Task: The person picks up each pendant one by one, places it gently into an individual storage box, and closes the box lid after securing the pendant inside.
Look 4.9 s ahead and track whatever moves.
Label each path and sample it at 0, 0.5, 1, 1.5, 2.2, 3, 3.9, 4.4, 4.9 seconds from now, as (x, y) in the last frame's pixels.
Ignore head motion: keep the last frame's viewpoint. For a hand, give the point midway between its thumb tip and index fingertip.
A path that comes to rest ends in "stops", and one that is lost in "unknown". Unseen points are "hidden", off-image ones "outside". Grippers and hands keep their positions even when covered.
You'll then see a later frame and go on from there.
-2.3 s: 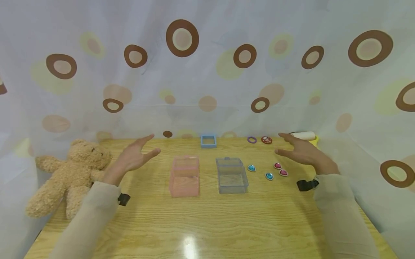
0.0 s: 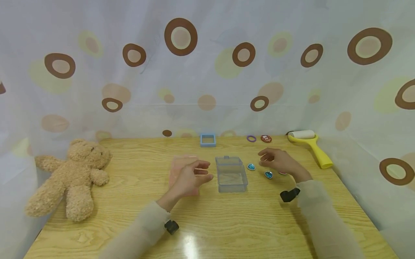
blue heart pendant: (251, 167) (251, 167) (251, 167) (251, 167) (252, 167) (251, 162) (237, 169) (234, 175) (235, 179)
left hand: (216, 169) (224, 173) stops
right hand: (262, 158) (257, 161) (254, 164) (254, 166) (256, 166) (254, 162) (240, 169) (238, 174) (238, 177)

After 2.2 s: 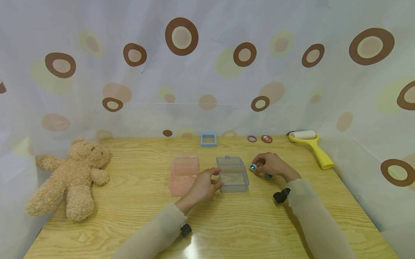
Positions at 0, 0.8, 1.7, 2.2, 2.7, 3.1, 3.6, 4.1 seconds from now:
blue heart pendant: (253, 167) (251, 162) (237, 169) (234, 175) (235, 179) stops
right hand: (256, 166) (254, 162) (241, 169) (239, 174) (238, 178) (238, 178) (239, 174) (246, 166)

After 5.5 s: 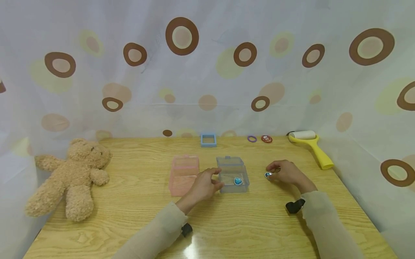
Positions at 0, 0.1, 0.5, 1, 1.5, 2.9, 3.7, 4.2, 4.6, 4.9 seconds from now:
blue heart pendant: (268, 175) (269, 175) (269, 176) (267, 174) (262, 168) (237, 175) (235, 178) (229, 184) stops
right hand: (269, 172) (269, 173) (268, 175) (268, 173) (263, 168) (240, 174) (239, 177) (240, 175) (243, 168) (248, 162)

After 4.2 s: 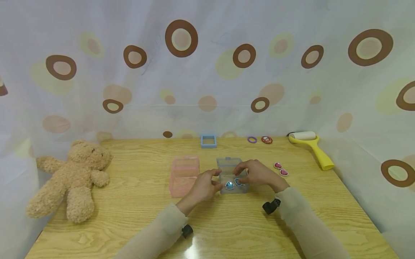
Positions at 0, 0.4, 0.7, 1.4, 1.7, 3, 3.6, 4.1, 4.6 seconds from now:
left hand: (227, 176) (226, 174) (222, 172) (202, 170) (194, 169) (179, 176) (179, 177) unknown
right hand: (240, 176) (243, 169) (248, 163) (261, 155) (266, 155) (277, 162) (278, 164) (278, 165) (276, 161)

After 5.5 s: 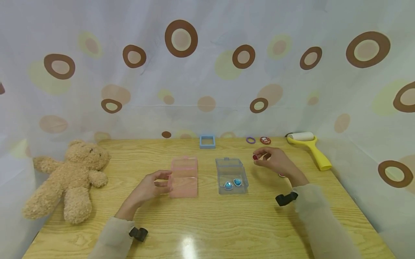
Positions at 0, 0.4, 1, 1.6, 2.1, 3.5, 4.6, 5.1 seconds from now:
pink heart pendant: (255, 158) (244, 159) (226, 165) (209, 171) (196, 174) (187, 184) (189, 189) (189, 189)
right hand: (257, 157) (246, 160) (229, 166) (213, 170) (201, 174) (192, 184) (195, 177) (204, 170)

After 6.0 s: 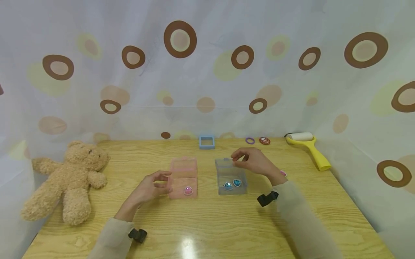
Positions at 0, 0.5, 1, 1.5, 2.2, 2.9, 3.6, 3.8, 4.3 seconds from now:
pink heart pendant: (283, 173) (283, 173) (283, 173) (282, 173) (281, 174) (279, 171) (266, 162) (259, 161) (244, 161)
right hand: (236, 160) (254, 159) (270, 161) (280, 168) (281, 173) (279, 170) (267, 161) (261, 161) (246, 161)

